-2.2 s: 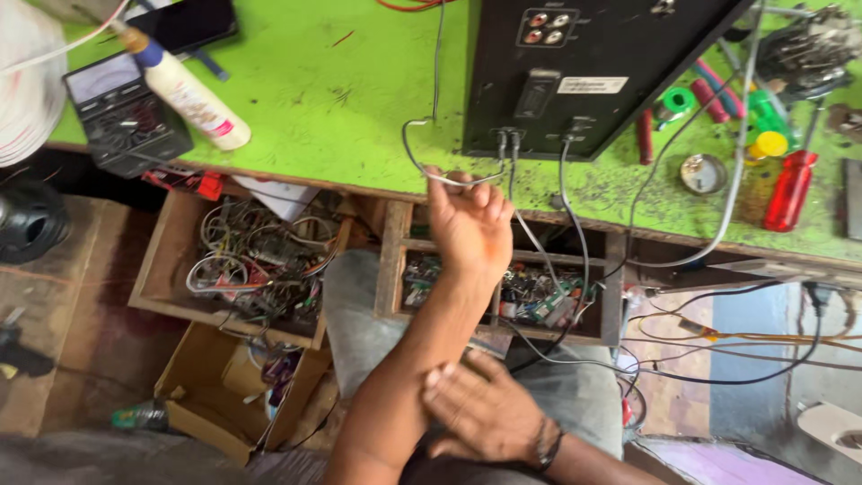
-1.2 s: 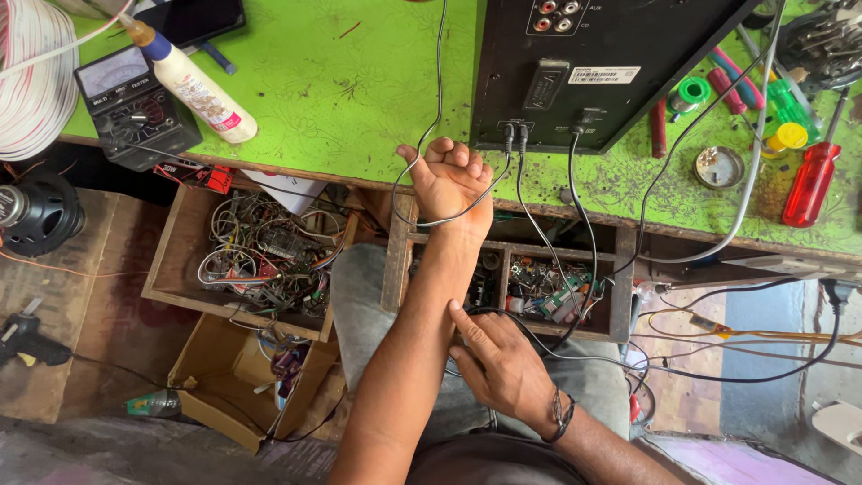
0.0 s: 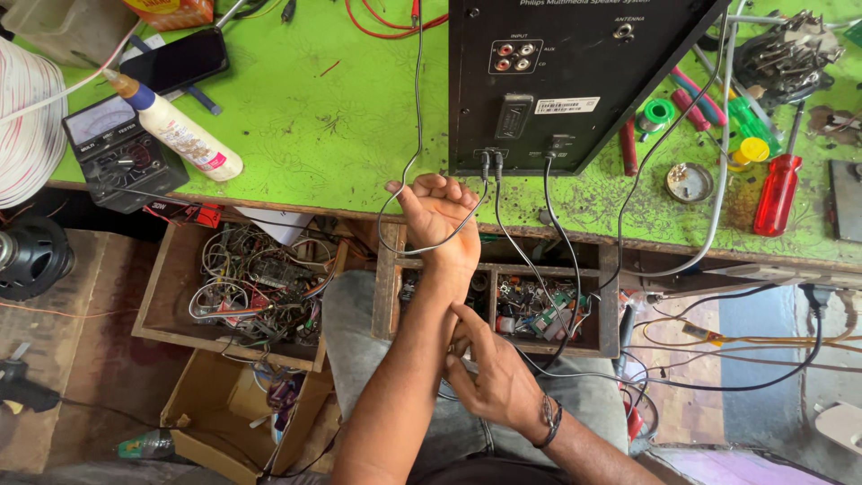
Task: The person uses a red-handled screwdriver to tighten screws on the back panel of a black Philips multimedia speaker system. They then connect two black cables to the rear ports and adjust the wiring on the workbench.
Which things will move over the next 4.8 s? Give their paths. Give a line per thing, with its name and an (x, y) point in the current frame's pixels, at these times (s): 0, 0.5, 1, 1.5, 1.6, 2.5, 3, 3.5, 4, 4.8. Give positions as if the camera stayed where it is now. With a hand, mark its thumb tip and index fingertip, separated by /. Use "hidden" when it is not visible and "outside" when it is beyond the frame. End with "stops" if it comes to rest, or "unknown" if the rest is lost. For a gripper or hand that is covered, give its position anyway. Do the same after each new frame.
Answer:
wooden drawer with compartments: (496, 294) (496, 294) (496, 294) (496, 294) (496, 294) (496, 294) (496, 294) (499, 297) (492, 291) (495, 253)
left hand: (384, 188)/(436, 188) (386, 191)/(437, 191) (386, 188)/(436, 189) (385, 190)/(436, 189) (388, 191)/(438, 189) (390, 200)/(440, 196) (418, 289)/(415, 286) (440, 357)/(386, 313) (430, 340)/(392, 314) (440, 262)/(368, 248)
right hand: (454, 364)/(456, 310) (458, 367)/(457, 308) (462, 364)/(453, 316) (464, 375)/(456, 351) (463, 371)/(463, 322) (464, 371)/(476, 308) (550, 395)/(556, 386) (600, 311)/(615, 295) (626, 311)/(623, 279) (618, 266)/(621, 247)

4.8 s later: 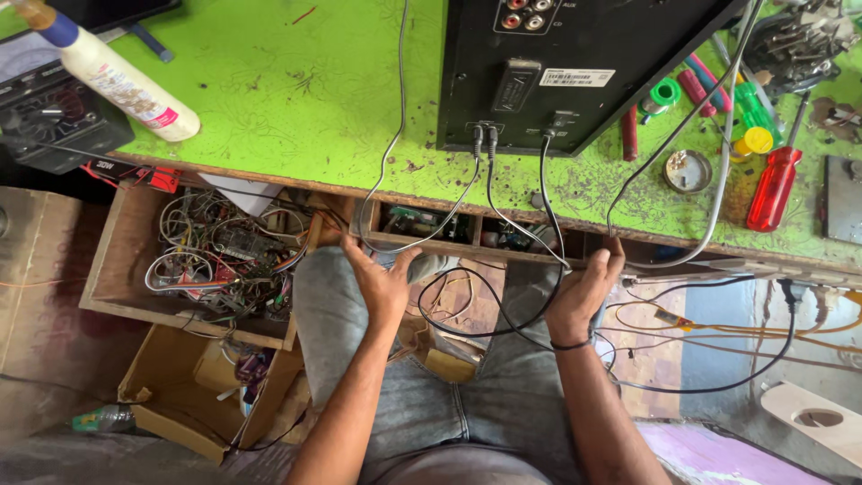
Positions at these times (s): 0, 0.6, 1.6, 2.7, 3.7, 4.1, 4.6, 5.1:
thin grey-black speaker cable with plug: (447, 222) (447, 222) (447, 222) (447, 222) (447, 222) (474, 139) (458, 189) (442, 198)
left hand: (420, 241)/(343, 223) (396, 178)/(341, 165) (445, 313)/(440, 298) (513, 312)/(516, 298) (381, 247)/(397, 272) (495, 126)/(470, 157) (470, 129)/(471, 154) (447, 126)/(457, 148)
right hand: (604, 253)/(608, 233) (573, 221)/(634, 199) (554, 382)/(556, 366) (590, 247)/(595, 237) (633, 178)/(626, 185) (629, 177)/(621, 183) (637, 154)/(634, 164) (628, 147)/(619, 165)

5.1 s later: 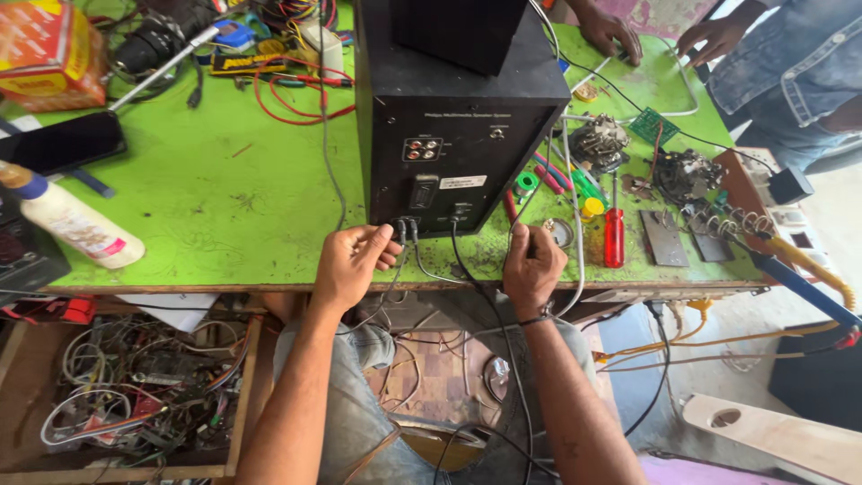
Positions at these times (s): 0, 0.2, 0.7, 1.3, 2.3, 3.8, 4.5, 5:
thin grey-black speaker cable with plug: (391, 283) (400, 282) (450, 259) (446, 232) (405, 242) (388, 238) (397, 234) (397, 233)
thin grey-black speaker cable with plug: (426, 273) (426, 273) (426, 273) (426, 273) (426, 273) (401, 249) stops
left hand: (389, 226)/(397, 241) (400, 226)/(398, 245) (414, 209)/(407, 246) (417, 207)/(403, 241) (404, 214)/(408, 247) (386, 247)/(381, 264) (393, 243)/(387, 259) (394, 242)/(384, 261)
right hand: (522, 224)/(520, 238) (520, 221)/(523, 240) (518, 219)/(521, 230) (517, 219)/(519, 232) (498, 223)/(502, 233) (407, 239)/(409, 264) stops

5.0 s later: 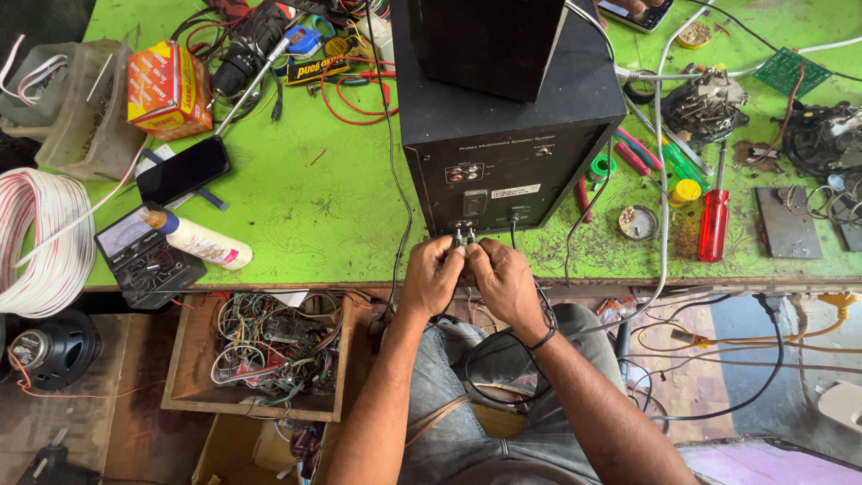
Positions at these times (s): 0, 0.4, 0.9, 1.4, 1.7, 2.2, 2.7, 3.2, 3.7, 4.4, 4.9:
left hand: (460, 248)/(451, 267) (460, 243)/(448, 263) (459, 243)/(452, 263) (461, 243)/(449, 262) (460, 244)/(452, 262) (460, 243)/(447, 264) (460, 241)/(452, 262) (462, 236)/(454, 257) (462, 234)/(458, 248) (464, 232)/(452, 255) (465, 238)/(459, 259)
right hand: (472, 246)/(481, 266) (475, 245)/(479, 264) (473, 241)/(481, 261) (474, 235)/(477, 255) (474, 234)/(471, 251) (473, 232)/(471, 256) (473, 233)/(472, 256) (474, 234)/(469, 254) (474, 234)/(469, 250) (473, 241)/(480, 257) (473, 235)/(475, 255)

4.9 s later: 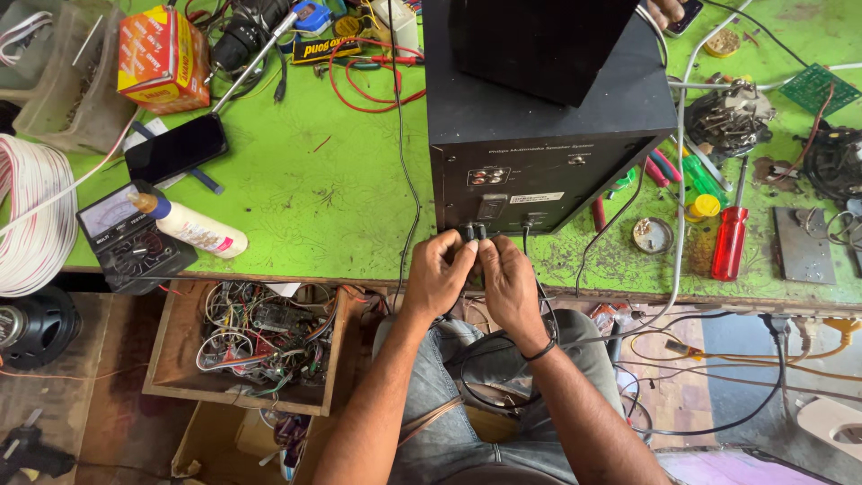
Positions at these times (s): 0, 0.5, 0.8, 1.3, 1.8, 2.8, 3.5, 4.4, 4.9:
thin grey-black speaker cable with plug: (469, 242) (469, 244) (470, 244) (468, 243) (476, 246) (479, 246) (483, 245) (477, 244) (475, 273)
thin grey-black speaker cable with plug: (482, 240) (480, 240) (480, 237) (481, 237) (488, 242) (491, 243) (493, 242) (502, 278) (502, 278)
left hand: (473, 244)/(465, 265) (473, 249)/(460, 264) (474, 247)/(462, 265) (467, 240)/(459, 245) (480, 250)/(463, 265) (482, 249)/(469, 265) (485, 246)/(472, 263) (483, 243)/(465, 269) (372, 34)/(368, 30)
right hand: (483, 241)/(482, 262) (481, 240)/(488, 265) (481, 236)/(486, 261) (483, 239)/(483, 260) (493, 234)/(499, 261) (494, 239)/(497, 262) (497, 244)/(499, 263) (513, 273)/(516, 273) (618, 222)/(610, 238)

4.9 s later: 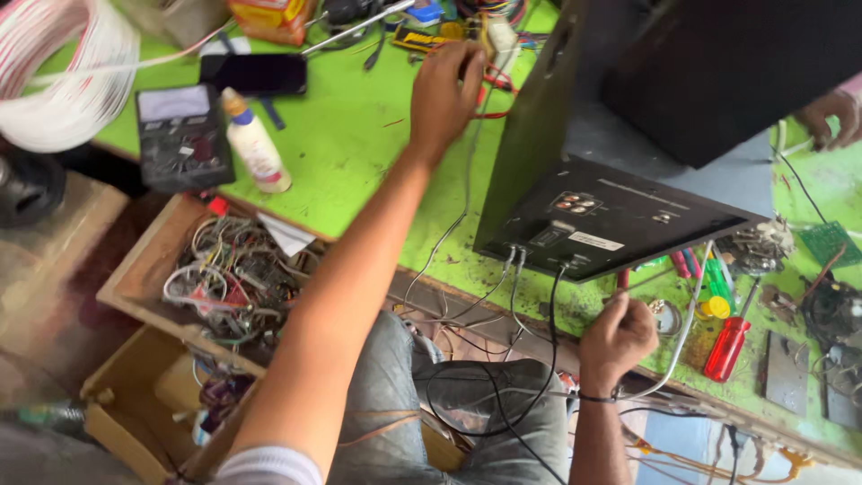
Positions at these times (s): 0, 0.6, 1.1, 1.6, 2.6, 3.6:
small metal transformer with wires: (501, 38) (509, 45) (492, 68) (367, 11) (348, 210) (430, 278)
black Philips speaker unit: (620, 162) (620, 162) (620, 162) (620, 162) (620, 162) (643, 157)
left hand: (483, 50)/(480, 45) (529, 57)/outside (511, 98)/(498, 14) outside (349, 201)/(349, 165) (460, 289)/(415, 234)
right hand: (623, 295)/(610, 307) (602, 289)/(596, 306) (600, 287)/(597, 298) (597, 283)/(595, 303) (526, 266)/(650, 283) (543, 246)/(668, 243)

